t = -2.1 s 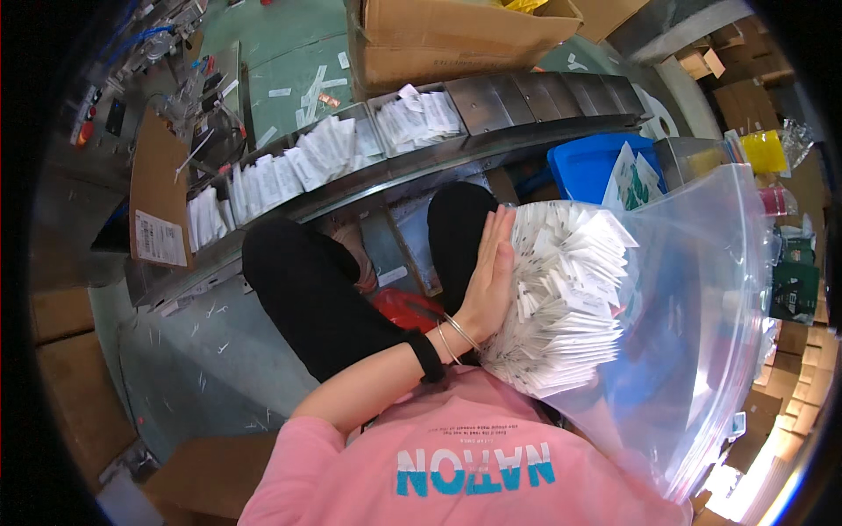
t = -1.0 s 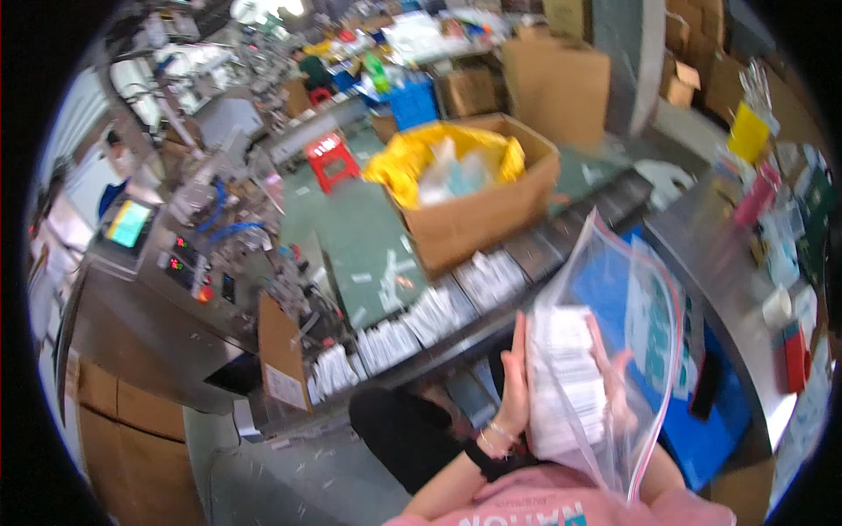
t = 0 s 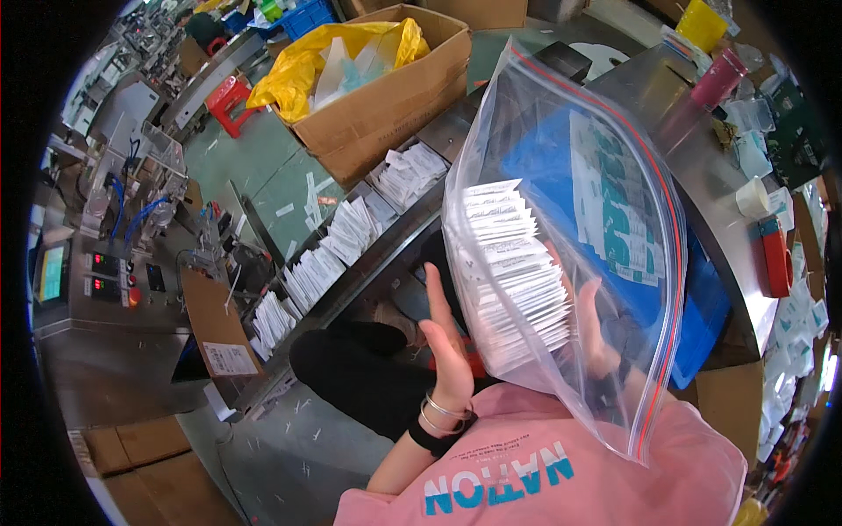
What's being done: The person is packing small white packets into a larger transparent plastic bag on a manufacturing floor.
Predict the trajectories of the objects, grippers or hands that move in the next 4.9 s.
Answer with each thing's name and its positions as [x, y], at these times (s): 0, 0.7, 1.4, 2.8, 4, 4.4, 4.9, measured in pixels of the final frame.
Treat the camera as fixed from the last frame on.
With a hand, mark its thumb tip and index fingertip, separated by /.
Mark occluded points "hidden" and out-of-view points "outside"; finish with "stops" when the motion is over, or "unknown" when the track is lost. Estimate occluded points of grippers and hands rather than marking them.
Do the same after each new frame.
clear zip bag of white packets: [559, 256] [589, 244] [545, 250] [578, 253] [483, 267] [489, 259] [492, 264]
left hand: [415, 319]/[434, 267] [434, 223]/[447, 173] [444, 246]/[440, 208] [512, 252]/[488, 222] [461, 249]/[453, 250] [493, 289]/[483, 289] [457, 276]/[447, 279]
right hand: [599, 271]/[532, 257] [617, 203]/[551, 177] [609, 202]/[540, 168] [639, 217]/[575, 204] [529, 234]/[503, 246] [524, 258]/[526, 273] [530, 273]/[534, 289]

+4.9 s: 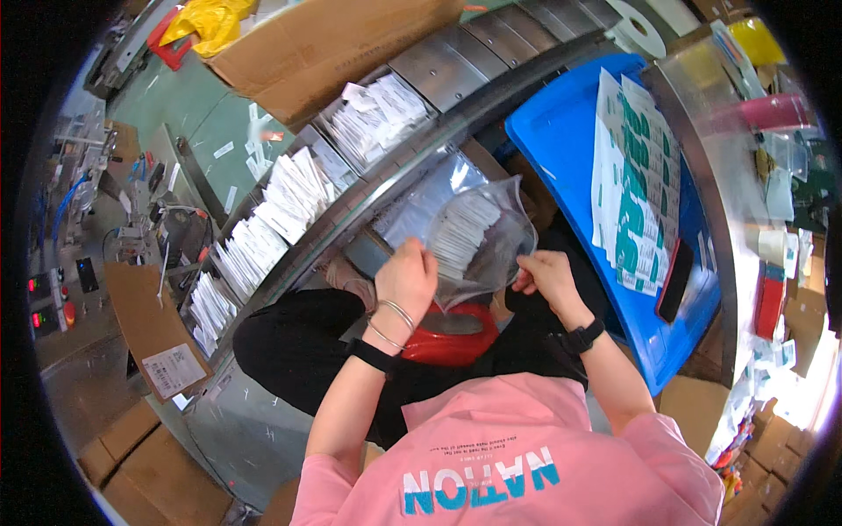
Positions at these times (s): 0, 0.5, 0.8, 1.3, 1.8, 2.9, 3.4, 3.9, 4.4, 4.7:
bundle of white packets: [378, 117] [378, 117] [378, 117] [378, 117] [378, 117] [378, 117] [383, 126] [379, 127] [417, 105] [603, 171]
pair of loose white packets: hidden hidden hidden [388, 81] [411, 83] outside outside stops
left hand: [431, 255]/[418, 256] [430, 240]/[405, 221] [433, 225]/[418, 213] [433, 219]/[421, 208] [432, 227]/[420, 217] [406, 201]/[405, 202] [425, 217]/[418, 211] [411, 214]/[404, 206] [383, 116]/[388, 125] [608, 183]/[590, 160]
right hand: [519, 256]/[521, 276] [435, 138]/[442, 125] [384, 112]/[362, 77] [368, 75]/[368, 70] [393, 89]/[392, 78] outside [374, 131]/[415, 93] [375, 130]/[387, 112] [426, 97]/[415, 87] [604, 210]/[587, 152]

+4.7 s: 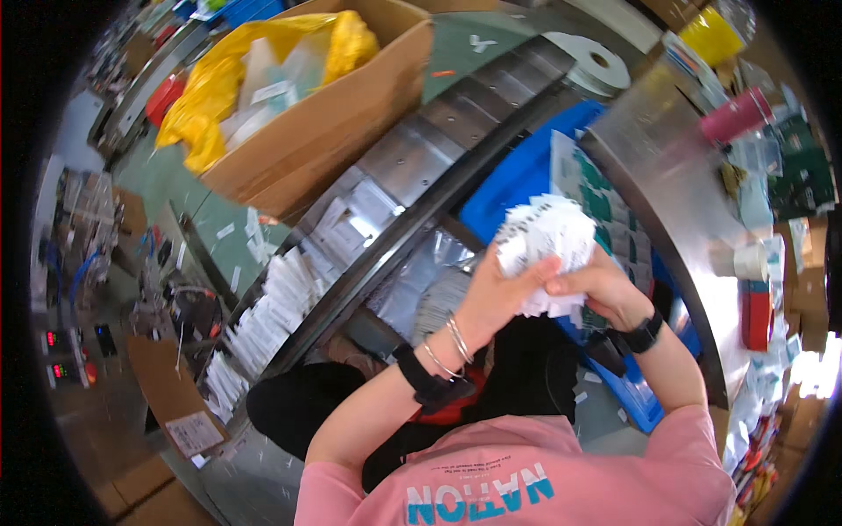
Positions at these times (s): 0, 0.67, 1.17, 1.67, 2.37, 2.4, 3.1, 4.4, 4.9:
clear zip bag of white packets: [445, 309] [445, 309] [445, 309] [445, 309] [445, 309] [445, 309] [445, 309] [448, 321] [467, 312]
bundle of white packets: [546, 250] [595, 253] [590, 249] [592, 258] [590, 252] [588, 248] [588, 249] [444, 327] [426, 329]
left hand: [551, 262]/[539, 237] [585, 303]/[578, 216] [590, 298]/[578, 217] [573, 305]/[587, 223] [593, 290]/[569, 222] [590, 284]/[565, 221] [581, 252]/[556, 232] [443, 358]/[471, 376] [469, 379]/[485, 396]
right hand: [549, 288]/[535, 230] [578, 312]/[612, 232] [567, 290]/[596, 222] [577, 315]/[608, 221] [569, 299]/[601, 216] [567, 296]/[600, 215] [565, 289]/[595, 220] [440, 337]/[436, 309] [424, 344]/[435, 307]

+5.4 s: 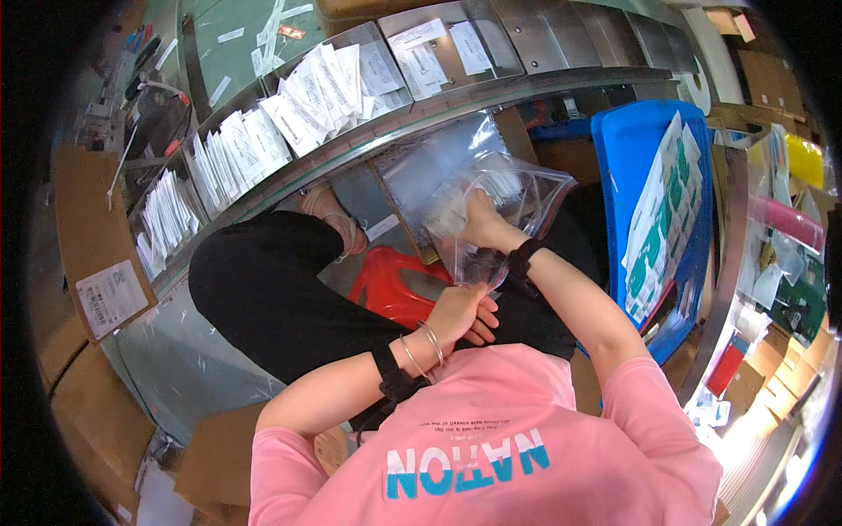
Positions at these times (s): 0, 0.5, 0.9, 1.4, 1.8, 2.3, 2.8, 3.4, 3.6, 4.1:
clear zip bag of white packets: [497, 217] [491, 218] [488, 212] [485, 213] [487, 214] [486, 213] [482, 203] [457, 175] [457, 175] [471, 186]
bundle of white packets: [451, 214] [468, 216] [465, 209] [458, 214] [466, 211] [464, 212] hidden hidden hidden hidden
left hand: [483, 282]/[492, 311] [483, 283]/[490, 310] [479, 282]/[486, 308] [475, 285]/[480, 311] [475, 284]/[480, 311] [474, 285]/[479, 312] [475, 278]/[481, 304] [471, 285]/[472, 306] [468, 282]/[470, 304] [431, 251]/[442, 261]
right hand: [457, 236]/[469, 186] [483, 233]/[491, 225] [479, 222]/[481, 219] [482, 216]/[482, 217] [490, 212]/[494, 212] [486, 206]/[488, 205] [481, 197]/[486, 199] [466, 180]/[467, 183] [466, 169]/[460, 175] [477, 167]/[466, 172]

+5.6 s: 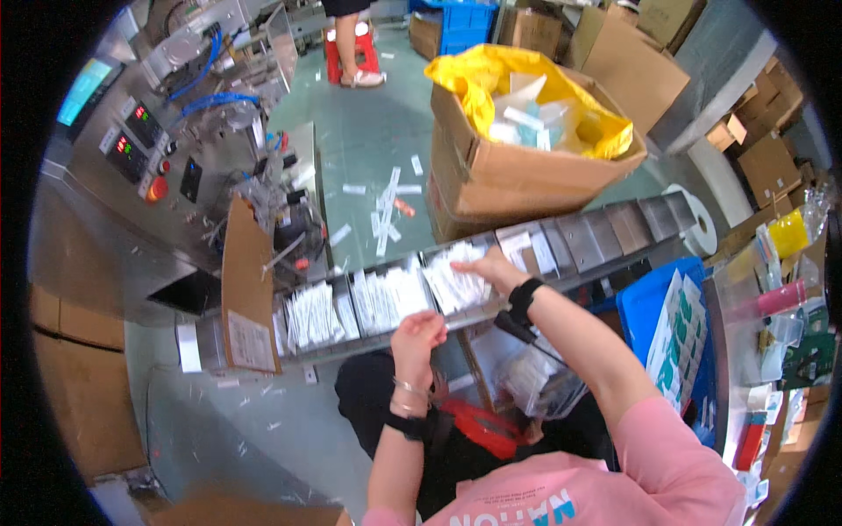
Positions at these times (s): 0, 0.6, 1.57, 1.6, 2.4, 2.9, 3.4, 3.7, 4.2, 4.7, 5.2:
bundle of white packets: [457, 277] [453, 277] [480, 261] [476, 264] [653, 337] [669, 361] [665, 357] [663, 354] [664, 354] [670, 361] [642, 374]
left hand: [436, 318]/[433, 315] [442, 314]/[441, 312] [450, 264]/[435, 262] [458, 261]/[442, 257] [648, 313]/[648, 322] [684, 337]/[681, 328] [681, 346]/[673, 334] [673, 323]/[666, 328] [669, 321]/[667, 327] [673, 340]/[673, 338] [629, 349]/[627, 337]
right hand: [450, 267]/[474, 257] [429, 281]/[471, 250] [481, 262]/[492, 234] [483, 262]/[489, 236] [649, 350]/[660, 313] [655, 381]/[689, 344] [651, 387]/[688, 344] [649, 374]/[686, 340] [649, 376]/[689, 342] [652, 372]/[682, 342] [642, 387]/[645, 340]

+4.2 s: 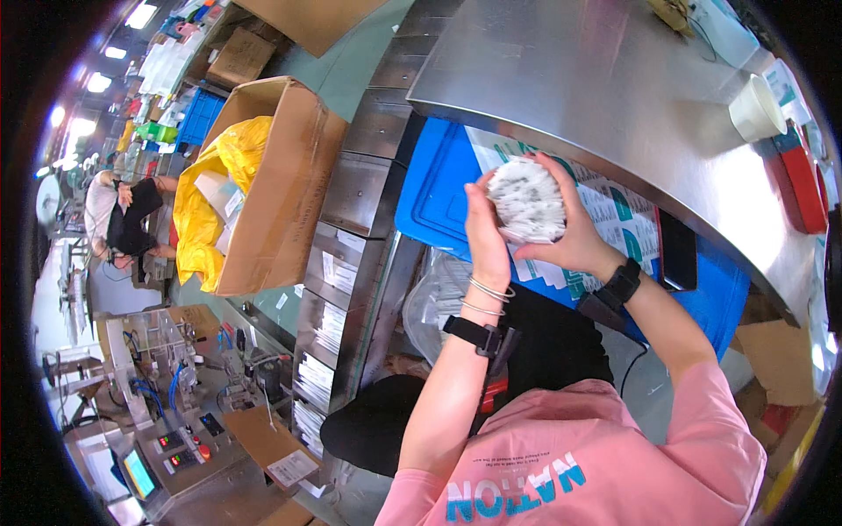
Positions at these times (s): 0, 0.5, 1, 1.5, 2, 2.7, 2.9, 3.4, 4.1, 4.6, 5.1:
clear zip bag of white packets: [434, 313] [434, 313] [434, 313] [434, 313] [453, 329] [446, 324] stops
bundle of white packets: [526, 201] [540, 203] [445, 322] [421, 337] [452, 304] [465, 310] [467, 316] [458, 293] hidden hidden hidden
bundle of white packets: [314, 379] [314, 379] [314, 379] [314, 379] [314, 379] [308, 376] [326, 366] [330, 358] [294, 394] [397, 300] [500, 205]
left hand: [462, 187]/[496, 170] [498, 194]/[520, 170] [374, 337]/[408, 285] [382, 389]/[397, 365] [452, 357]/[455, 366] [318, 372]/[307, 384] [327, 355]/[305, 375] [337, 361]/[313, 374] [283, 403]/[273, 394] [394, 316]/[386, 288] [477, 219]/[466, 196]
right hand: [518, 260]/[538, 155] [522, 247]/[532, 164] [438, 352]/[420, 276] [414, 333]/[400, 313] [441, 317]/[443, 299] [453, 301]/[452, 265] [459, 306]/[451, 255] [462, 323]/[460, 281] [368, 352]/[362, 330] [392, 357]/[362, 295] [487, 253]/[488, 187]

